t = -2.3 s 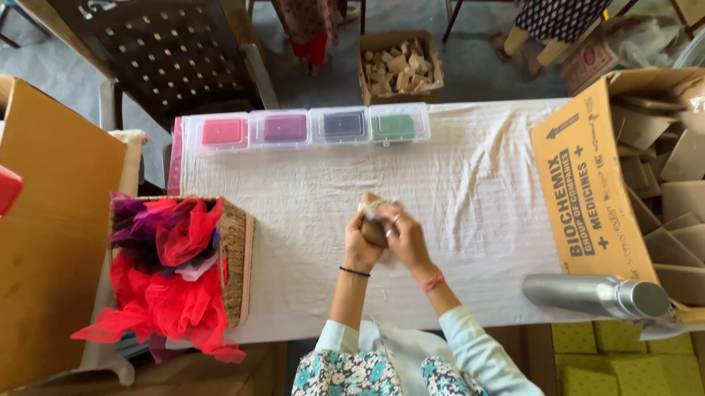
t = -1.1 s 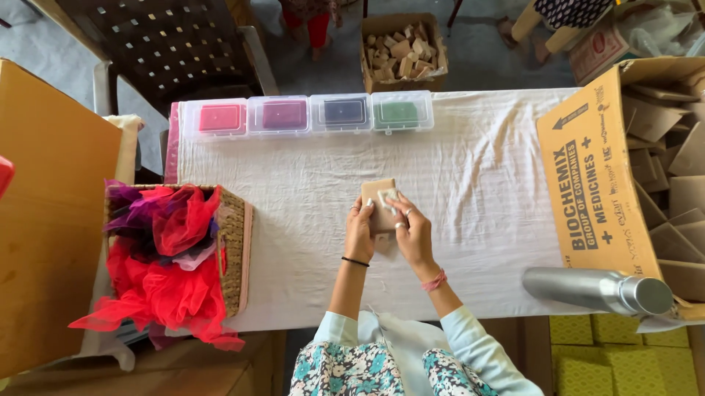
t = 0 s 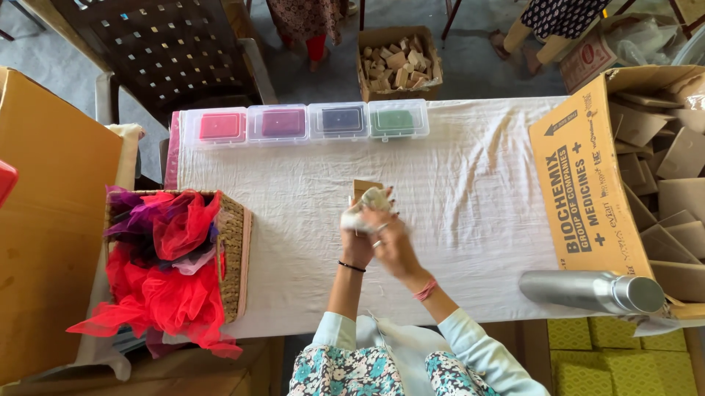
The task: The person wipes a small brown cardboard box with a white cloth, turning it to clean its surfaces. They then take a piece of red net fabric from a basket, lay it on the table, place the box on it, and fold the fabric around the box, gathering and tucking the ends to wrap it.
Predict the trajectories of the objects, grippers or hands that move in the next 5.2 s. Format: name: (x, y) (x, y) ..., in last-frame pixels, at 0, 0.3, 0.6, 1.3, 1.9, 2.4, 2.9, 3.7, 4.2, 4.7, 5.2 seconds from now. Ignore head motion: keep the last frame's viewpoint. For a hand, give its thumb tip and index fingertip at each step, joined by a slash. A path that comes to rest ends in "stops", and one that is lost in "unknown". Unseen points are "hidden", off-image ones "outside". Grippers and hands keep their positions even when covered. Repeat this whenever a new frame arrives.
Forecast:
white wiping cloth: (367, 209) (374, 200) (383, 198) (378, 214) (383, 212) (402, 214) (379, 220) (371, 186) (358, 222) (362, 198) (352, 191)
small brown notched box: (368, 200) (364, 208) (372, 209) (361, 204) (365, 201) (384, 202) (362, 208) (360, 196) (353, 206) (359, 204) (360, 213)
left hand: (350, 199)/(379, 188) (348, 201)/(367, 191) (357, 202)/(378, 195) (367, 211)/(385, 193) (368, 205)/(385, 191) (384, 207)/(400, 196) (363, 213)/(380, 197) (344, 189)/(368, 182) (337, 205)/(366, 192) (345, 197)/(371, 190) (345, 202)/(366, 188)
right hand: (376, 222)/(371, 202) (382, 221)/(369, 197) (383, 225)/(372, 199) (373, 275)/(366, 250) (456, 301)/(451, 276) (386, 279)/(387, 245) (403, 247)/(412, 212) (379, 214)/(361, 183) (366, 246)/(348, 222) (367, 220)/(355, 192) (357, 219)/(344, 203)

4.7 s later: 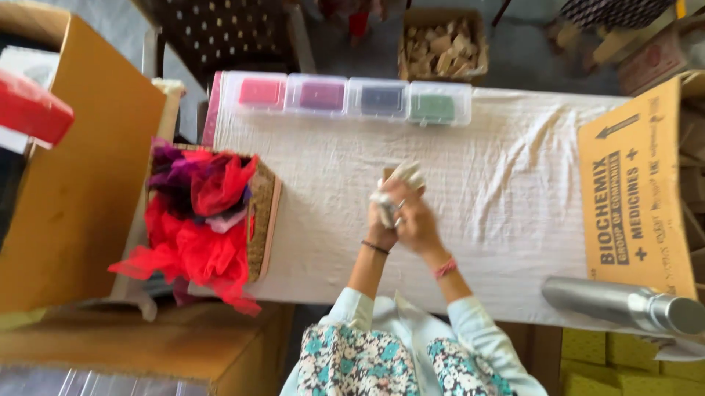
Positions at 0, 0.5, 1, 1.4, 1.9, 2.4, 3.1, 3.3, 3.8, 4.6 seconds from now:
white wiping cloth: (397, 187) (387, 179) (399, 181) (393, 185) (382, 216) (387, 214) (431, 195) (403, 198) (409, 200) (418, 188)
small brown notched box: (391, 192) (392, 202) (393, 212) (385, 204) (381, 198) (389, 194) (389, 198) (394, 209) (393, 212) (400, 213)
left hand: (377, 185)/(405, 179) (377, 190)/(401, 177) (380, 194)/(407, 186) (375, 194)/(396, 182) (380, 200)/(377, 185) (375, 199)/(399, 186) (372, 200)/(367, 179) (383, 198)/(394, 183) (379, 195)/(398, 187) (388, 201)/(401, 200)
right hand: (400, 211)/(389, 180) (390, 208)/(377, 191) (402, 212)/(382, 190) (396, 212)/(382, 189) (401, 222)/(394, 197) (406, 214)/(390, 191) (432, 209)/(435, 191) (401, 223)/(395, 202) (413, 223)/(406, 196) (415, 209)/(415, 181)

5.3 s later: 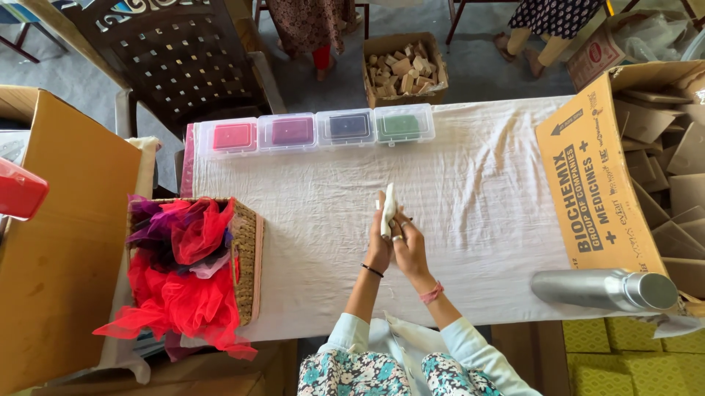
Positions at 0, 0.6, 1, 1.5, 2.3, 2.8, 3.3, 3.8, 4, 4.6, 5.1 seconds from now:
white wiping cloth: (389, 209) (384, 194) (398, 193) (392, 227) (408, 233) (431, 235) (390, 210) (396, 202) (386, 204) (377, 208) (410, 207)
small brown notched box: (383, 215) (381, 222) (381, 210) (355, 215) (317, 225) stops
small brown notched box: (389, 236) (389, 236) (389, 236) (389, 236) (389, 236) (394, 230) (388, 223) (383, 220) (387, 220) (380, 211) (371, 205)
left hand: (375, 211)/(382, 196) (375, 208)/(391, 200) (367, 209)/(376, 208) (343, 221)/(344, 211) (382, 233)/(362, 211) (397, 250)/(387, 217) (381, 214)/(398, 207) (376, 210)/(394, 199) (376, 214)/(380, 217) (365, 207)/(383, 195) (351, 204)/(370, 196)
right hand: (398, 228)/(395, 212) (390, 212)/(386, 194) (404, 209)/(401, 197) (385, 244)/(381, 236) (429, 238)/(422, 234) (452, 228)/(448, 220) (390, 222)/(379, 204) (397, 219)/(388, 189) (396, 225)/(376, 198) (387, 227)/(379, 215) (425, 209)/(424, 195)

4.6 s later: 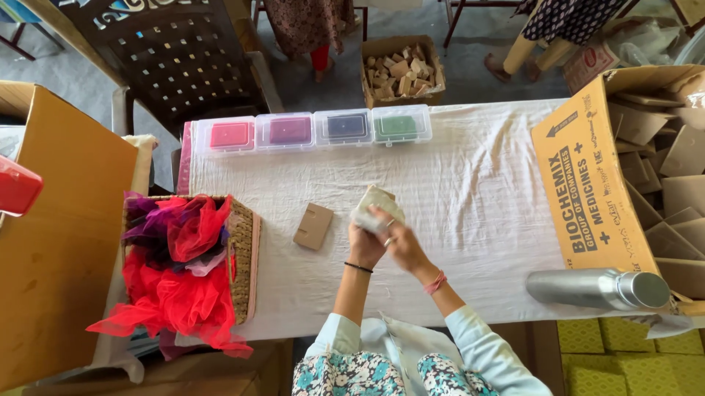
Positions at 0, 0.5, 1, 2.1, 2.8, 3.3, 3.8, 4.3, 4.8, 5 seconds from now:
white wiping cloth: (374, 209) (408, 208) (419, 208) (406, 212) (378, 206) (386, 197) (385, 207) (371, 221) (369, 220) (419, 182)
small brown notched box: (378, 211) (368, 206) (373, 206) (372, 209) (378, 217) (386, 228) (390, 229) (387, 213) (389, 214) (395, 218)
left hand: (363, 208)/(381, 196) (348, 205)/(368, 197) (350, 206)/(375, 199) (353, 211)/(377, 197) (372, 213)/(386, 203) (367, 209)/(397, 207) (369, 210)/(398, 210) (369, 209)/(392, 210) (370, 208)/(395, 209) (380, 205)/(405, 208)
right hand: (384, 228)/(376, 216) (422, 211)/(421, 196) (449, 200)/(428, 195) (416, 211)/(419, 195) (399, 221)/(388, 195) (395, 216)/(382, 196) (402, 221)/(381, 213) (389, 233)/(379, 232) (382, 229)/(373, 215) (426, 204)/(412, 182)

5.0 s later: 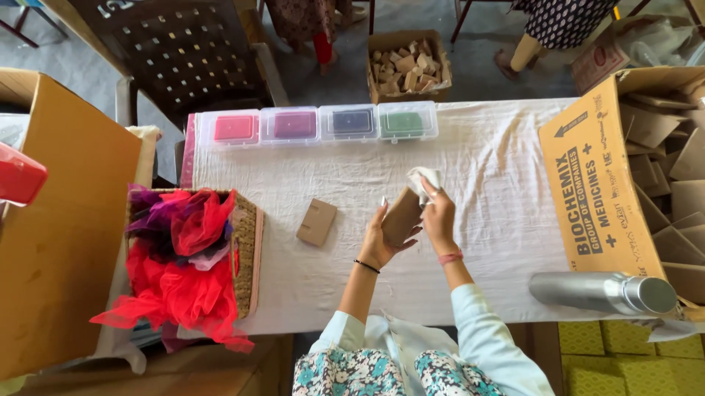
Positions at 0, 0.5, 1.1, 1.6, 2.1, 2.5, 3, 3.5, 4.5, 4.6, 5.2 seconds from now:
white wiping cloth: (424, 180) (395, 200) (422, 179) (394, 201) (380, 215) (380, 210) (364, 219) (384, 208) (392, 194) (388, 206) (391, 200)
small brown notched box: (401, 217) (399, 223) (403, 216) (380, 214) (370, 213) (367, 211) (370, 208) (380, 219) (383, 217) (375, 212) (381, 213)
left hand: (385, 203)/(409, 206) (402, 228)/(402, 213) (402, 219)/(399, 204) (362, 204)/(381, 196) (355, 206)/(379, 196) (353, 204)/(374, 192) (356, 206)/(375, 193) (371, 208)/(389, 199) (370, 205)/(378, 201) (360, 203)/(368, 199) (364, 206)/(373, 200)
right hand: (432, 203)/(418, 181) (411, 216)/(389, 198) (424, 209)/(412, 183) (400, 231)/(386, 217) (394, 227)/(383, 207) (389, 232)/(382, 208) (368, 248)/(365, 224) (373, 230)/(373, 209) (397, 212)/(399, 183) (396, 225)/(394, 199) (399, 221)/(390, 200)

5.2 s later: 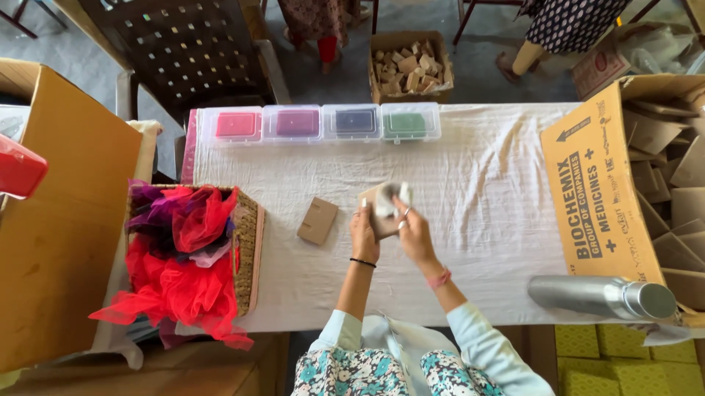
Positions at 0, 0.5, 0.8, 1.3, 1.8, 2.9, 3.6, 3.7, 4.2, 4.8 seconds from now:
white wiping cloth: (391, 198) (383, 207) (372, 221) (370, 219) (382, 209) (372, 230) (375, 210) (376, 225) (395, 196) (392, 218)
small brown notched box: (380, 211) (378, 205) (372, 204) (383, 205) (379, 213) (365, 210) (377, 216) (371, 215) (388, 230) (376, 213)
left hand: (364, 203)/(372, 198) (365, 203)/(383, 196) (355, 197)/(375, 190) (357, 198)/(376, 181) (360, 198)/(371, 180) (342, 200)/(353, 185) (359, 204)/(373, 191) (351, 206)/(359, 193) (380, 209)/(379, 197) (360, 201)/(384, 201)
right hand: (399, 219)/(390, 198) (393, 229)/(382, 204) (389, 239)/(375, 220) (387, 239)/(367, 218) (396, 227)/(384, 202) (384, 249)/(365, 232) (397, 227)/(377, 209) (393, 244)/(372, 228) (402, 210)/(396, 187) (399, 232)/(392, 216)

